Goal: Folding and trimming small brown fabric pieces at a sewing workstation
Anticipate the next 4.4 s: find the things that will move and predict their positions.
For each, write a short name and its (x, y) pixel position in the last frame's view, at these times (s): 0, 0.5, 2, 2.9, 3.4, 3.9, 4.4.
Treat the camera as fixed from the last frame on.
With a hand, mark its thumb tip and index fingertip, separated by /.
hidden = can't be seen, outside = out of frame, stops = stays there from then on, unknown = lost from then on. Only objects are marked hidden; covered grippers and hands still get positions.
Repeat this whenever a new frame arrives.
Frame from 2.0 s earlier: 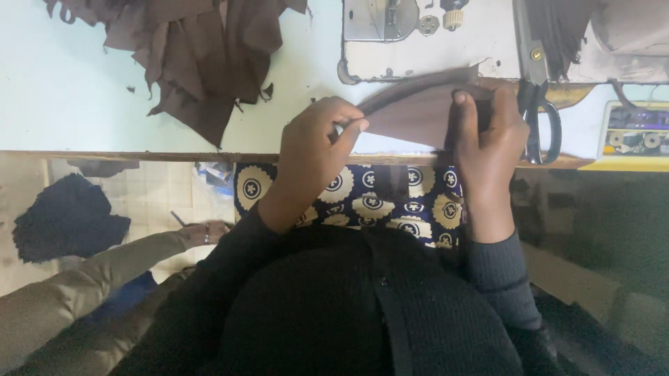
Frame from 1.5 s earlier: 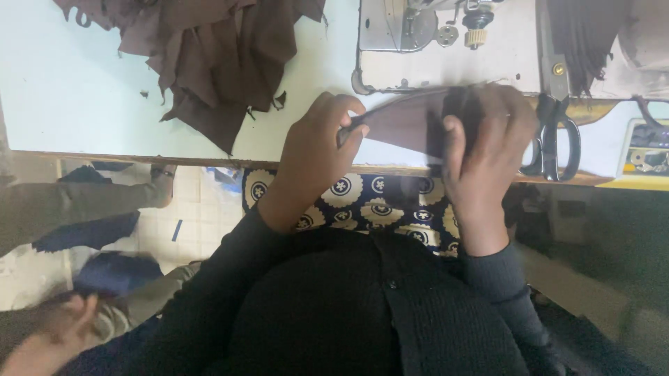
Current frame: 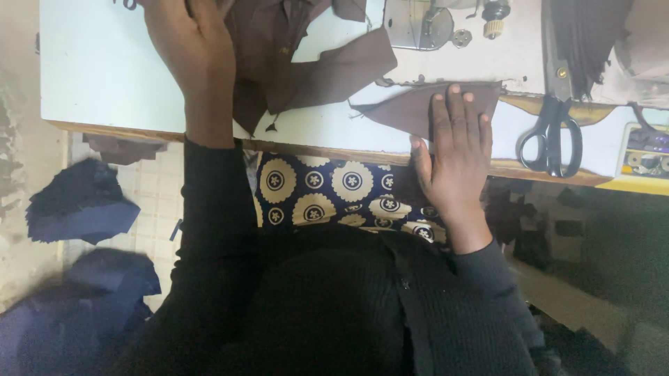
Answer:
brown fabric triangle: hidden (369, 168) (444, 130) (445, 99) (445, 99) (445, 99) hidden
brown fabric triangle: (340, 71) (340, 71) (340, 71) (372, 46) (353, 93) (445, 149) (434, 103)
left hand: outside/(203, 7) (386, 169)/(397, 172) (393, 129)/(389, 119) (354, 34)/(348, 34) (348, 51)/(368, 52) (389, 134)/(396, 130) (362, 74)/(358, 69)
right hand: (417, 139)/(437, 98) (369, 203)/(385, 142) (475, 123)/(481, 117) (467, 122)/(485, 100) (432, 164)/(471, 103) (478, 136)/(481, 132) (466, 91)/(494, 82)

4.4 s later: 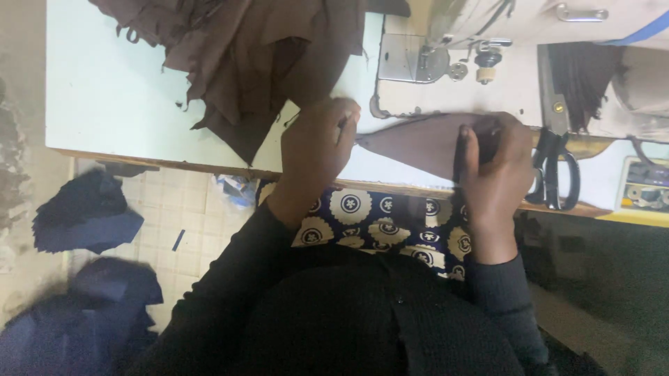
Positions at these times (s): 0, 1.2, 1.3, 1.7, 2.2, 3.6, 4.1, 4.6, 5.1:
black-handled scissors: (555, 136) (555, 136) (555, 136) (555, 136) (555, 136) (555, 136) (561, 171) (479, 297) (456, 255)
stack of brown fabric triangles: hidden hidden hidden hidden hidden (415, 170) (415, 176) (413, 178) (418, 189)
brown fabric triangle: hidden hidden (324, 28) (410, 202) (418, 201) hidden hidden hidden hidden
right hand: (464, 127)/(491, 119) (430, 186)/(436, 177) (440, 191)/(448, 179) (412, 205)/(414, 189) (444, 186)/(458, 188) (498, 171)/(502, 157) (555, 219)/(567, 195) (493, 328)/(471, 326) (456, 302)/(453, 277)

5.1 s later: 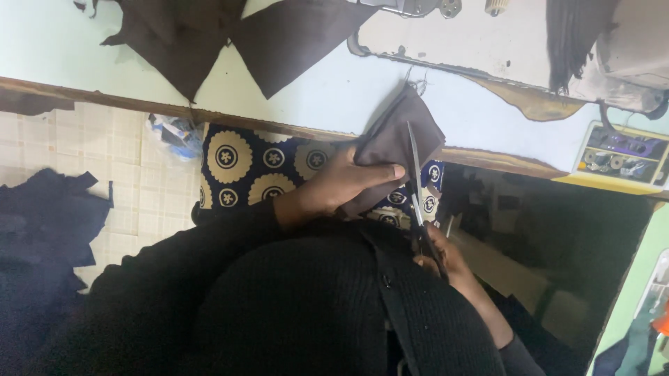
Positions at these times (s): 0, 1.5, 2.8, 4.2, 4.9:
black-handled scissors: (420, 214) (475, 189) (514, 79) (538, 62) (538, 62)
stack of brown fabric triangles: (397, 144) (378, 169) hidden hidden hidden
brown fabric triangle: (290, 40) (290, 40) (290, 40) (403, 113) (419, 83)
left hand: (408, 177)/(406, 159) (399, 190)/(396, 163) (559, 221)/(607, 185) outside outside
right hand: (417, 259)/(416, 235) (440, 216)/(450, 233) (520, 109)/(537, 85) (421, 131)/(430, 97) (374, 126)/(412, 70)

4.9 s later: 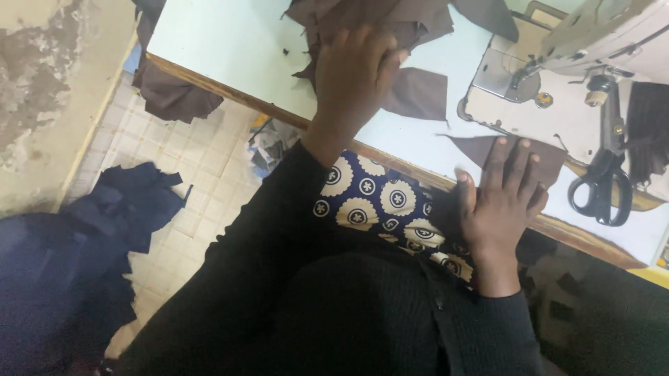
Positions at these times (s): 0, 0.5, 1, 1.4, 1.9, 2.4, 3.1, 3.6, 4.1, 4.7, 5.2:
brown fabric triangle: hidden hidden hidden (507, 206) (506, 192) (495, 156) (493, 148) (493, 148) hidden hidden hidden
brown fabric triangle: (416, 94) (416, 94) (416, 94) (416, 94) (416, 94) (416, 94) (435, 89) (475, 201) (506, 159) (495, 145) (495, 145)
left hand: (397, 58)/(386, 54) (353, 21)/(327, 30) unknown
right hand: (463, 175)/(503, 141) (445, 170)/(485, 133) (506, 177)/(530, 146) (585, 216)/(506, 194) (541, 175)/(546, 180) (535, 131)/(536, 140) (465, 178)/(499, 144) (494, 183)/(515, 164) (551, 153)/(561, 151) (491, 169)/(506, 147) (498, 180)/(558, 145)

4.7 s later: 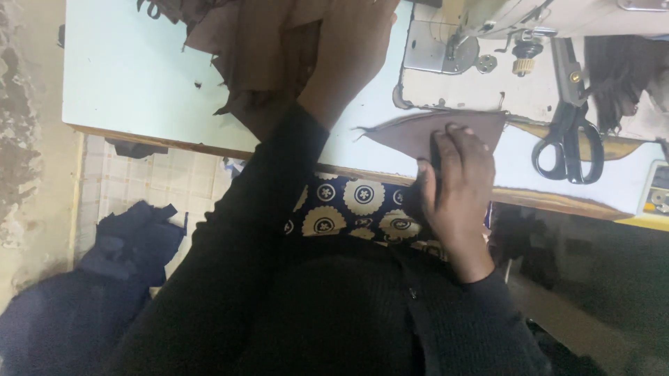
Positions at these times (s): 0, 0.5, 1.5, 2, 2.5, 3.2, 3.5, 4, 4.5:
brown fabric triangle: hidden (422, 113) (437, 138) (432, 135) stops
brown fabric triangle: hidden hidden hidden hidden (328, 66) (360, 75) (396, 163) (432, 203) (459, 191)
left hand: (387, 10)/(394, 3) (399, 77)/(408, 69) (392, 121)/(381, 118) outside (336, 57)/(343, 52) (304, 94)/(306, 89) (318, 108)/(336, 76) (406, 186)/(415, 195) (384, 187)/(381, 186)
right hand: (428, 162)/(442, 132) (438, 173)/(488, 126) (471, 106)/(506, 95) (426, 157)/(436, 133) (435, 161)/(443, 142) (389, 81)/(391, 86) (395, 174)/(414, 165) unknown

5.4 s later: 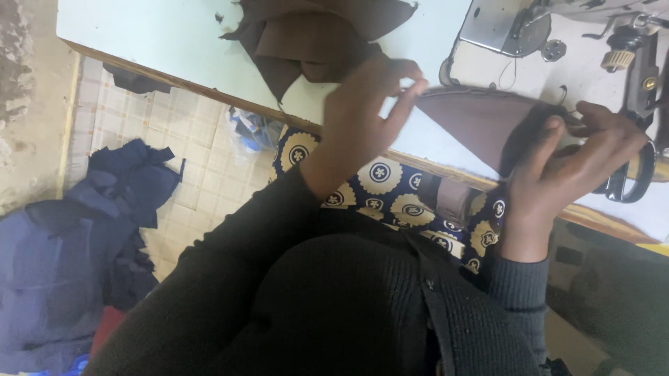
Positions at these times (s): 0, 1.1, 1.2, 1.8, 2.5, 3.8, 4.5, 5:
brown fabric triangle: (491, 125) (504, 119) (504, 119) (504, 119) (504, 119) hidden hidden hidden
brown fabric triangle: hidden (350, 45) (350, 30) (477, 174) (469, 214) (503, 120) (498, 123) (467, 118)
left hand: (417, 80)/(418, 79) (319, 3)/outside outside (476, 177)/(504, 166) (498, 189)/(518, 167) (439, 88)/(434, 84) (445, 91)/(434, 83) (338, 10)/outside
right hand: (569, 117)/(586, 108) (526, 170)/(519, 170) (528, 177)/(519, 174) (543, 206)/(556, 138) (486, 191)/(478, 184) outside (551, 140)/(557, 112) (465, 161)/(489, 119)

